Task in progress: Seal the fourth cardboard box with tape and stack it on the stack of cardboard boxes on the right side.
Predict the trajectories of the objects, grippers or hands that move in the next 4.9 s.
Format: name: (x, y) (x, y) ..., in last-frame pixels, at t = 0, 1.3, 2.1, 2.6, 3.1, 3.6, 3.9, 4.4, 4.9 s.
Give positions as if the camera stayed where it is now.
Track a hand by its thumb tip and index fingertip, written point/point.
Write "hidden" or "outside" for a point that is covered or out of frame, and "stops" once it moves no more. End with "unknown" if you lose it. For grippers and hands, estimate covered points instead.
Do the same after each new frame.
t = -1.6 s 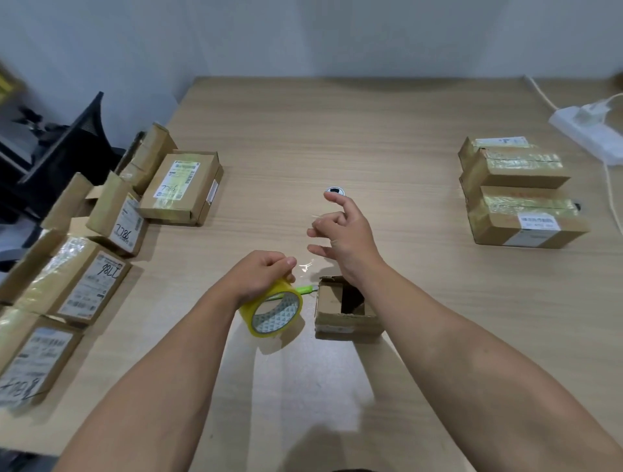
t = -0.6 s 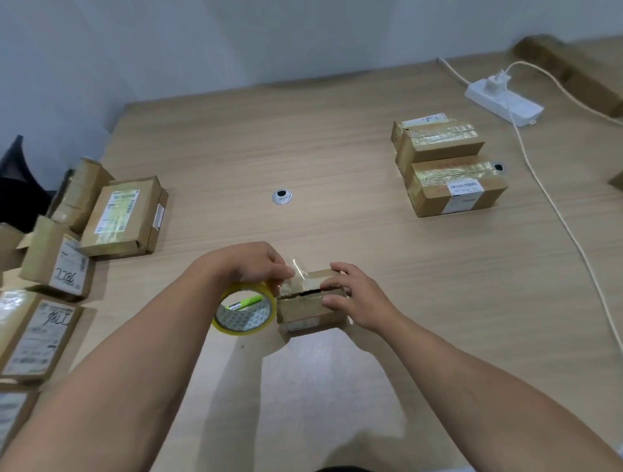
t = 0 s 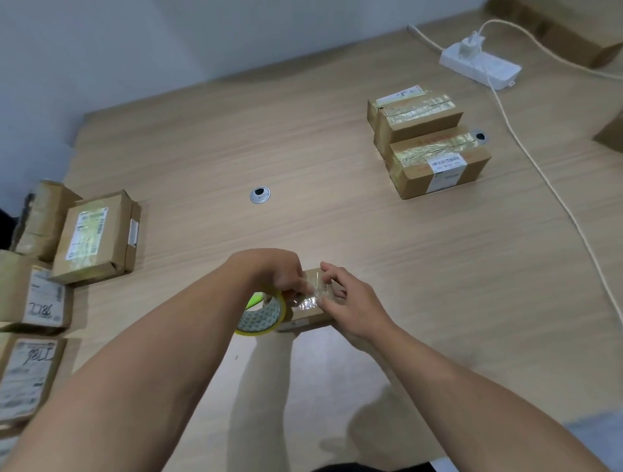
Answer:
yellow tape roll: (259, 310) (279, 308) (281, 309) (283, 309) (284, 309) (284, 310) (284, 310) (274, 312) (261, 305)
left hand: (313, 288)/(294, 301) (321, 287)/(298, 287) (323, 288)/(300, 286) (321, 288)/(301, 287) (322, 287)/(300, 284) (320, 287)/(302, 284) (316, 287)/(303, 287) (309, 279)/(292, 268) (276, 286)/(266, 303)
right hand: (321, 299)/(319, 278) (341, 282)/(334, 288) (343, 286)/(334, 298) (347, 287)/(349, 286) (339, 286)/(334, 295) (338, 287)/(341, 276) (326, 273)/(325, 282) (328, 273)/(328, 275) (328, 276)/(326, 273)

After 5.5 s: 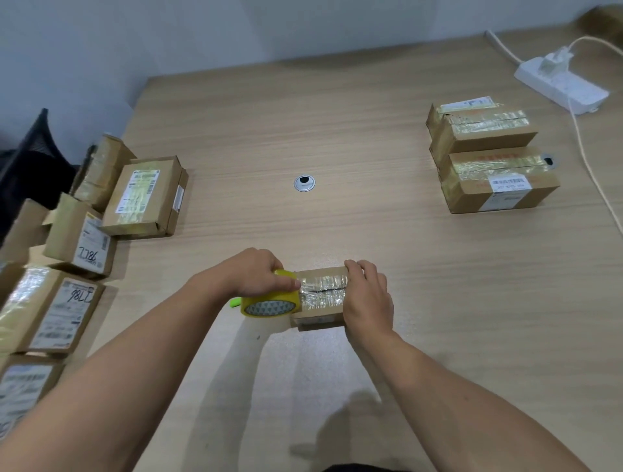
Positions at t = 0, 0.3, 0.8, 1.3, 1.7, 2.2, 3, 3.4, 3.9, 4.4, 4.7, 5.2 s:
yellow tape roll: (271, 296) (269, 297) (257, 299) (262, 304) (271, 305) (273, 306) (261, 307) (269, 290) (247, 306) (272, 301) (279, 296) (268, 302)
left hand: (302, 281)/(280, 289) (302, 283)/(277, 287) (295, 282)/(268, 277) (296, 288)/(268, 291) (297, 290)/(273, 304) (280, 291)/(264, 309) (288, 283)/(257, 301) (274, 272)/(268, 280) (272, 285)/(250, 296) (291, 283)/(273, 295) (299, 281)/(276, 292) (290, 281)/(272, 295)
right hand: (353, 283)/(347, 261) (344, 273)/(344, 271) (344, 273)/(345, 268) (346, 273)/(345, 265) (352, 271)/(359, 255) (364, 272)/(356, 284) (360, 270)/(346, 280) (367, 273)/(349, 275) (366, 272)/(348, 273) (369, 275)/(351, 274) (362, 283)/(354, 281) (337, 268)/(329, 271)

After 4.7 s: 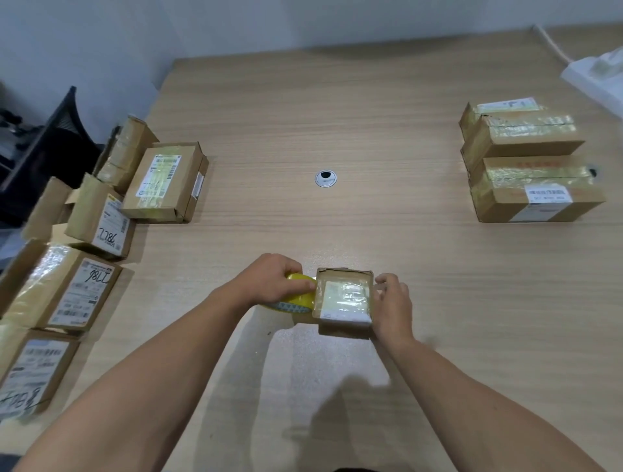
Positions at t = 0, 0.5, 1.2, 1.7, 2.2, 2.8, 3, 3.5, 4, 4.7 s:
small cardboard box: (344, 300) (336, 297) (335, 296) (346, 293) (341, 294) (354, 289) (361, 288) (366, 287) (361, 287) (355, 300)
yellow tape roll: (293, 295) (281, 299) (289, 304) (301, 295) (294, 298) (313, 293) (321, 295) (326, 292) (323, 283) (349, 283)
left hand: (315, 282)/(291, 291) (305, 280)/(286, 293) (306, 283)/(293, 298) (305, 282)/(297, 296) (316, 283)/(290, 297) (340, 278)/(312, 288) (344, 279)/(324, 281) (358, 271)/(332, 281) (337, 272)/(323, 280) (356, 273)/(338, 282)
right hand: (378, 287)/(371, 284) (355, 272)/(346, 274) (341, 259)/(345, 266) (363, 253)/(359, 266) (358, 254)/(356, 267) (380, 252)/(372, 257) (379, 256)/(380, 247) (357, 264)/(383, 253) (362, 264)/(382, 253) (379, 269)/(383, 249)

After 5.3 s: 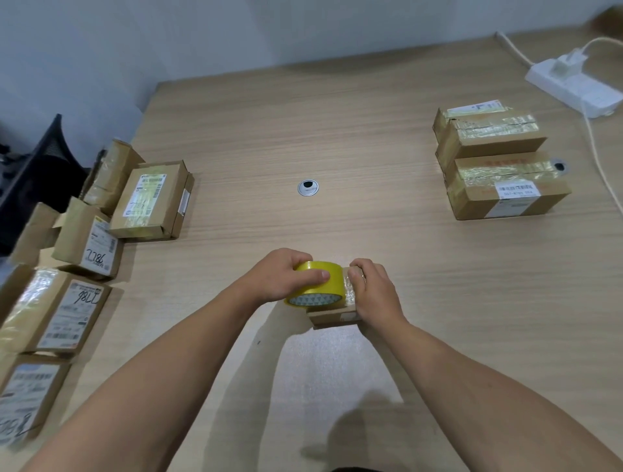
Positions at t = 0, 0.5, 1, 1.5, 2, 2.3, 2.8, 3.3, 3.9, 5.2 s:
yellow tape roll: (314, 284) (271, 301) (283, 306) (289, 305) (284, 306) stops
green utility knife: (223, 304) (223, 304) (223, 304) (223, 304) (223, 304) (238, 295) (238, 265) (240, 286) (256, 281) (258, 303)
left hand: (326, 273)/(304, 284) (289, 286)/(269, 297) (295, 295)/(279, 306) (300, 294)/(289, 298) (256, 276)/(262, 284) (249, 305)/(250, 293) (252, 273)/(253, 278) (255, 287)/(249, 283) (261, 281)/(267, 274) (256, 305)/(252, 303)

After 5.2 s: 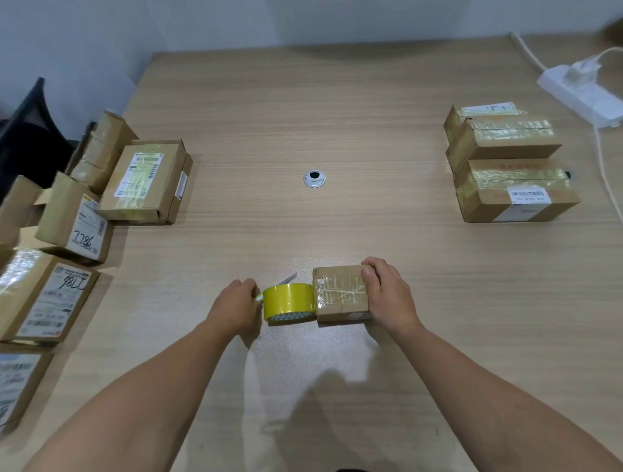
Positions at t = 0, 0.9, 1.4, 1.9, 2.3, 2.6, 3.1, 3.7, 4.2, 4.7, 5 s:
small cardboard box: (344, 293) (343, 294) (343, 294) (342, 293) (343, 291) (358, 286) stops
yellow tape roll: (289, 303) (290, 304) (286, 318) (281, 314) (269, 305) (270, 300) (265, 303) (265, 311) (217, 340) (181, 333) (180, 328)
green utility knife: (261, 297) (248, 316) stops
left hand: (258, 299)/(254, 296) (303, 288)/(312, 285) (298, 287)/(305, 290) (293, 279)/(297, 283) (276, 272)/(283, 277) (267, 272)/(281, 271) (266, 273)/(284, 266) (264, 299)/(273, 295) (209, 355)/(222, 358) (172, 357)/(168, 360) (179, 350)/(178, 354)
right hand: (368, 268)/(359, 270) (368, 268)/(359, 270) (367, 268)/(359, 269) (367, 267)/(358, 268) (367, 266)/(365, 248) (289, 270)/(289, 263) (286, 268)/(284, 277) (277, 265)/(277, 273) (245, 269)/(242, 273) (212, 284)/(216, 279) (211, 283)/(214, 267)

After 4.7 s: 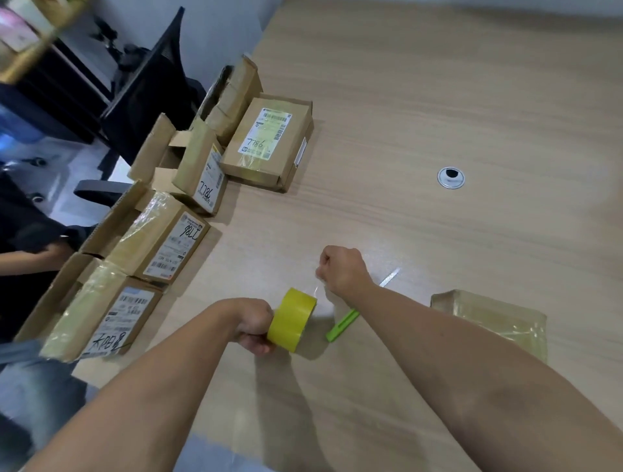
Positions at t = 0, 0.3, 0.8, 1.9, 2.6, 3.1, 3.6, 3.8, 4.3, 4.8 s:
small cardboard box: (492, 324) (492, 324) (492, 324) (481, 324) (476, 325) (483, 329) (479, 328) (476, 327) (479, 328) (473, 325)
yellow tape roll: (292, 319) (293, 314) (294, 313) (314, 313) stops
left hand: (271, 335)/(271, 340) (279, 330)/(281, 336) (276, 325)/(273, 336) (487, 303)/(460, 286) (462, 315)/(457, 292) (510, 320)/(474, 307) (484, 314)/(485, 321) (461, 310)/(481, 323) (496, 312)/(446, 281) (461, 301)/(446, 282)
right hand: (321, 271)/(324, 266) (317, 268)/(325, 253) (324, 269)/(330, 262) (529, 318)/(548, 297) (521, 327)/(537, 306) (518, 320)/(513, 313) (516, 320)/(515, 317) (522, 319)/(512, 313) (519, 320)/(519, 317) (532, 320)/(511, 319)

